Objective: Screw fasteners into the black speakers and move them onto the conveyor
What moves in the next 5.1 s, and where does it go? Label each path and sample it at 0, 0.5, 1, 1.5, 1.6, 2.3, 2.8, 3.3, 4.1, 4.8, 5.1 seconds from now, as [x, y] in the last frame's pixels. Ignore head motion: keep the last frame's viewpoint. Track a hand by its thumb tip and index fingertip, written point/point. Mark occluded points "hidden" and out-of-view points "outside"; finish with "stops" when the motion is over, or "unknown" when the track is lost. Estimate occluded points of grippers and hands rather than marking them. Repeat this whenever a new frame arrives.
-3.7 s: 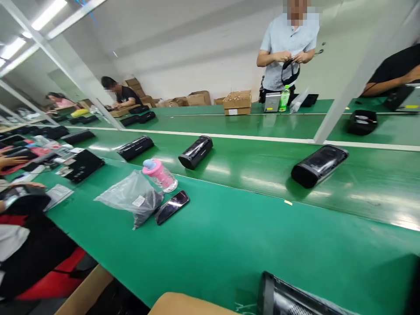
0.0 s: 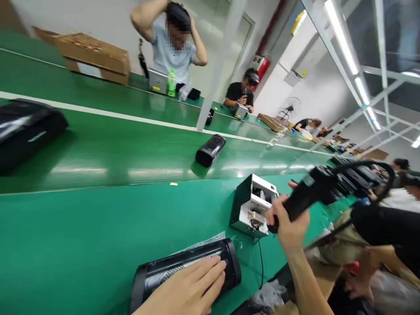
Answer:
black speaker: [187, 278] [191, 277] [195, 276] [199, 274] [200, 274] [195, 273] stops
black electric screwdriver: [308, 194] [146, 230] [166, 210] [186, 180] [187, 179] [318, 205] [328, 206] [325, 204] [229, 184] [251, 186] [283, 200]
right hand: [279, 199]/[292, 187] [95, 251]/[150, 164] [123, 212]/[170, 153] [144, 192]/[177, 153] [145, 192]/[178, 153] [320, 184]/[338, 159] [304, 193]/[307, 178] [285, 196]/[303, 178] [201, 185]/[219, 167] [224, 184]/[238, 173] [253, 190]/[273, 177]

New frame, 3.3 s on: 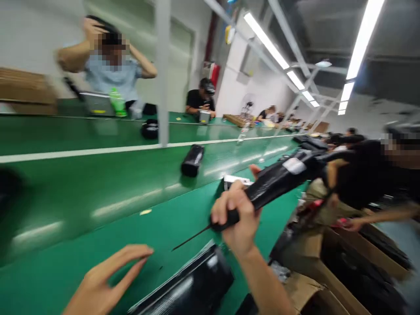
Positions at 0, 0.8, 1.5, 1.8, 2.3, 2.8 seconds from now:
black electric screwdriver: [264, 191] [190, 200] [209, 195] [230, 200] [243, 205] [254, 219]
small black screw: [161, 267] [161, 267] [156, 275] [158, 266] [158, 268] [152, 277]
right hand: [233, 195]/[247, 173] [159, 211]/[178, 186] [183, 202]/[196, 185] [205, 200]/[221, 182] [217, 206]/[232, 185] [239, 208]/[257, 183]

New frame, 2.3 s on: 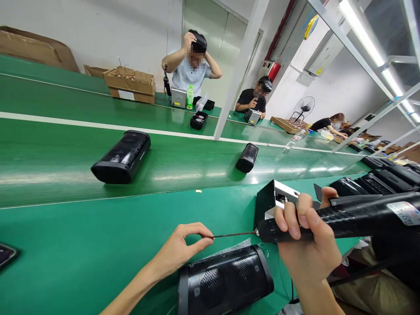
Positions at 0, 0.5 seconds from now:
black electric screwdriver: [345, 220] [364, 240]
right hand: [305, 209]/[325, 193] [345, 220]/[367, 202]

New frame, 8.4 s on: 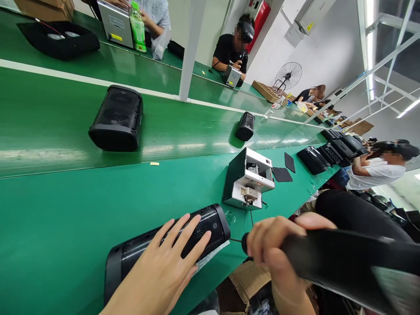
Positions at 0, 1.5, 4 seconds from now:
black speaker: [167, 254] [167, 250] [172, 246]
left hand: [205, 261]/[211, 235] [203, 262]/[211, 235] [193, 257]/[203, 232]

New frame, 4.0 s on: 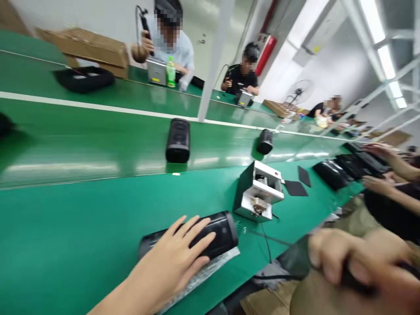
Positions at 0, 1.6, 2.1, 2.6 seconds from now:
black speaker: [189, 243] [204, 243] [200, 242] [196, 241]

